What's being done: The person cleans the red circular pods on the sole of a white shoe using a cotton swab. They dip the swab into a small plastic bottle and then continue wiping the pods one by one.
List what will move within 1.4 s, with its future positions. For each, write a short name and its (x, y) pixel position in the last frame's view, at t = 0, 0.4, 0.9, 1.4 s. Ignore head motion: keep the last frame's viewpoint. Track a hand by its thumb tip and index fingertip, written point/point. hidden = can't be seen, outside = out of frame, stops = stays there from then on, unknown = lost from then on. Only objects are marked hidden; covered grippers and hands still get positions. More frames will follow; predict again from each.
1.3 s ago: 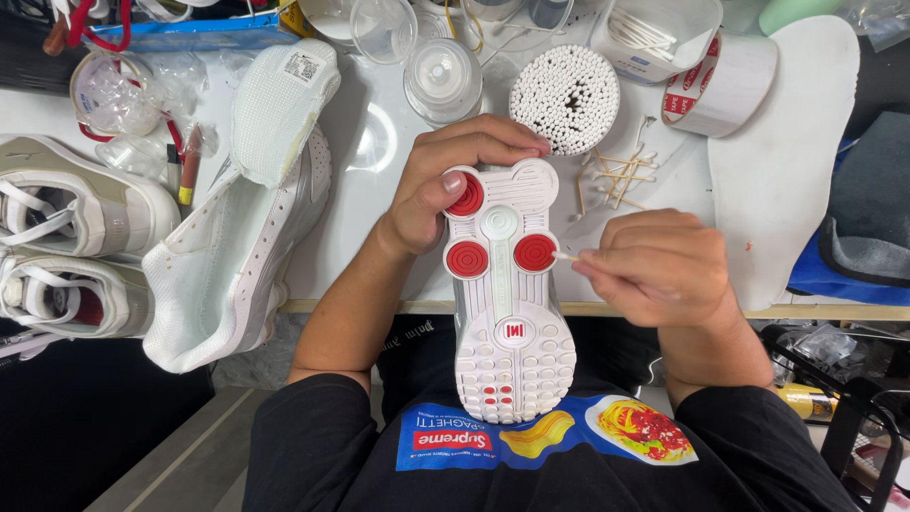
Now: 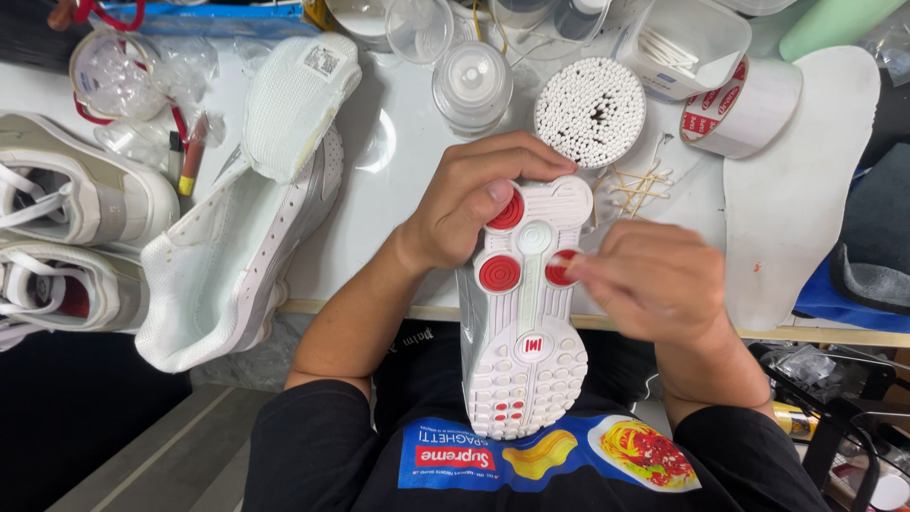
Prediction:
white shoe with red sole pods: (529, 306) (526, 309) (515, 350) (503, 409)
cotton swab: (566, 263) (579, 239) (590, 240) (645, 248)
left hand: (507, 188)/(558, 175) (503, 187)/(552, 176) (475, 230)/(531, 208) (468, 283)/(526, 257)
right hand: (573, 259)/(583, 255) (580, 245)/(596, 244) (613, 239)/(602, 252) (658, 252)/(651, 248)

